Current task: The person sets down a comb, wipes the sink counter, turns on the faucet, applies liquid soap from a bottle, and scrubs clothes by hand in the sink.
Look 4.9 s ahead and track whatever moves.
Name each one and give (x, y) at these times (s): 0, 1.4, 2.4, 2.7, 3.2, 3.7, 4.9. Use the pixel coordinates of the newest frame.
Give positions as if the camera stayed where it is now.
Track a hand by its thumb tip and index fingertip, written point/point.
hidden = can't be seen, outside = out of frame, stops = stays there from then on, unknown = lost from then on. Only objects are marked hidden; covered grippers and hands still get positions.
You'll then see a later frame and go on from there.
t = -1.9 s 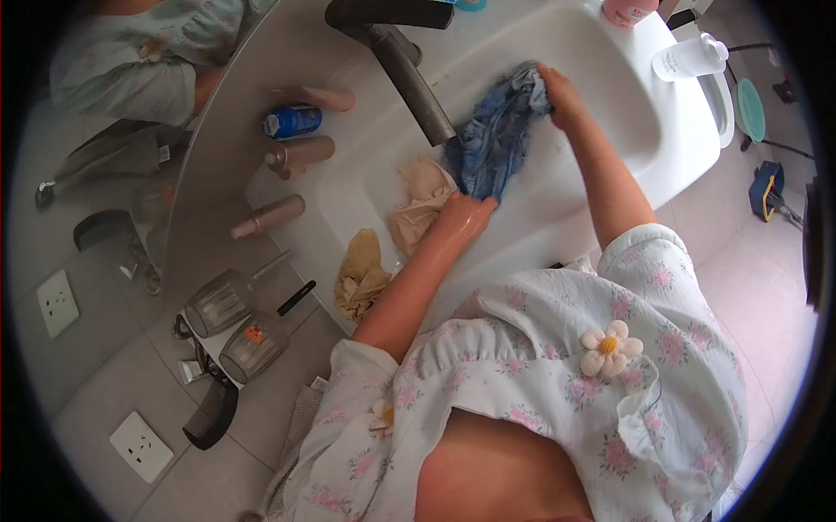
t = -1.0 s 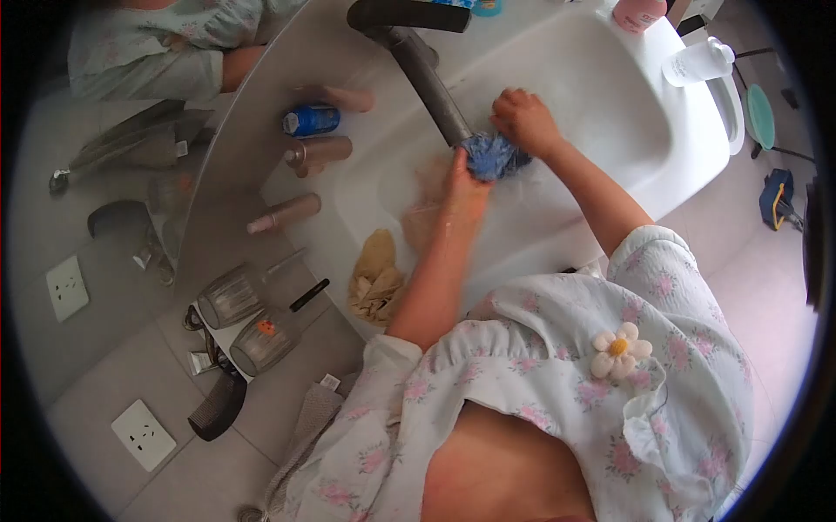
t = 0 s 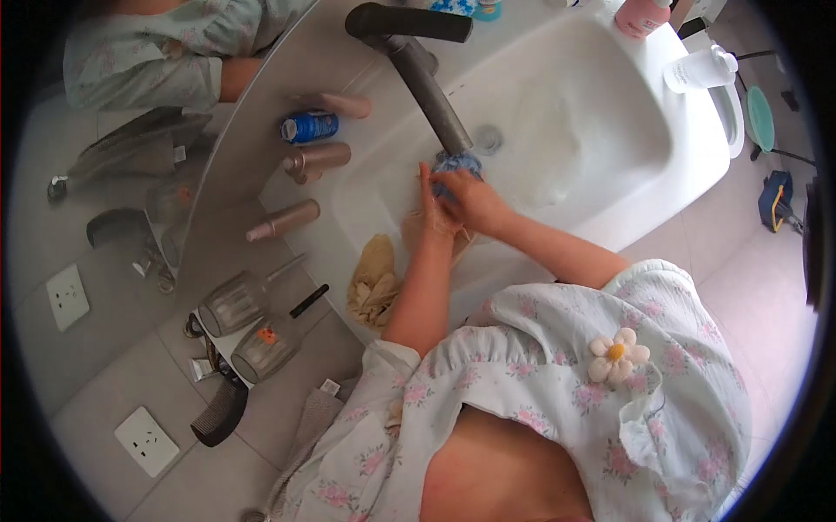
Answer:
blue garment: (455, 170) (441, 193) (417, 237) stops
pale pink garment: (414, 230) (414, 230) (465, 180) (482, 169) (444, 182) (464, 160) (489, 167)
left hand: (420, 166)/(460, 156) (408, 178)/(443, 172) (461, 212)/(441, 195) (476, 157)/(484, 153) (448, 195)/(445, 175) (450, 185)/(427, 173) (430, 163)/(466, 142)
right hand: (449, 200)/(441, 177) (438, 230)/(435, 204) (494, 180)/(493, 170) (510, 174)/(500, 167) (522, 148)/(517, 115) (519, 153)/(500, 125) (448, 232)/(439, 201)

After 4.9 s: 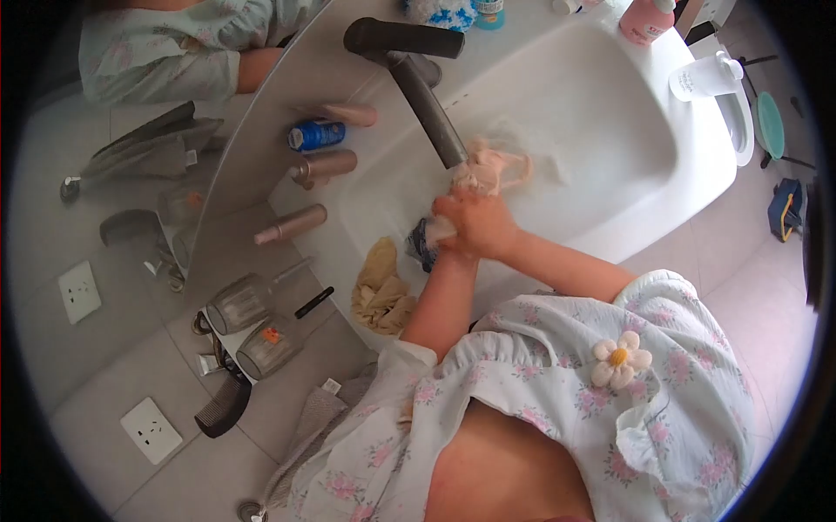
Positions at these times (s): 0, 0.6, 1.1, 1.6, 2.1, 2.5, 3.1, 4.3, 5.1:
pale pink garment: (478, 183) (470, 190) (491, 165) (462, 190) (458, 187) (489, 179) (454, 180) (456, 193) (464, 184)
left hand: (431, 172)/(468, 150) (436, 168)/(470, 157) (460, 171)/(473, 164) (446, 174)/(468, 158) (429, 173)/(472, 162) (473, 178)/(480, 166) (450, 172)/(469, 160) (440, 172)/(478, 168) (428, 169)/(460, 160)
right hand: (448, 240)/(440, 209) (475, 184)/(470, 153) (499, 128)/(495, 101) (449, 206)/(445, 186) (458, 198)/(452, 168) (482, 135)/(479, 110) (449, 194)/(450, 168) (458, 205)/(451, 185) (470, 181)/(463, 156)

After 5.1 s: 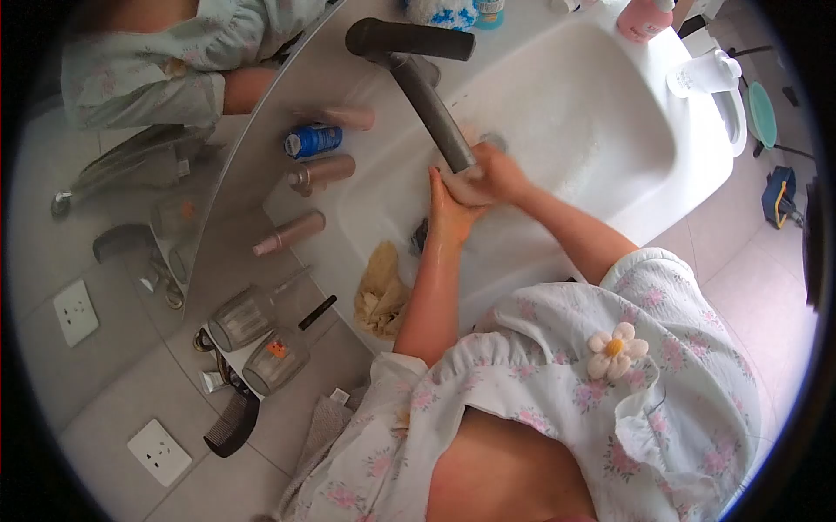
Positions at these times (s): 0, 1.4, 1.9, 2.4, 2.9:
pale pink garment: (465, 187) (488, 161) (446, 179) (481, 192) (478, 163)
left hand: (429, 172)/(460, 162) (480, 206)/(460, 168) (451, 181)/(464, 164) (451, 176)/(459, 172) (463, 184)/(444, 160)
right hand: (471, 184)/(463, 158) (524, 153)/(507, 136) (446, 197)/(442, 179) (472, 154)/(476, 143) (499, 155)/(482, 133)

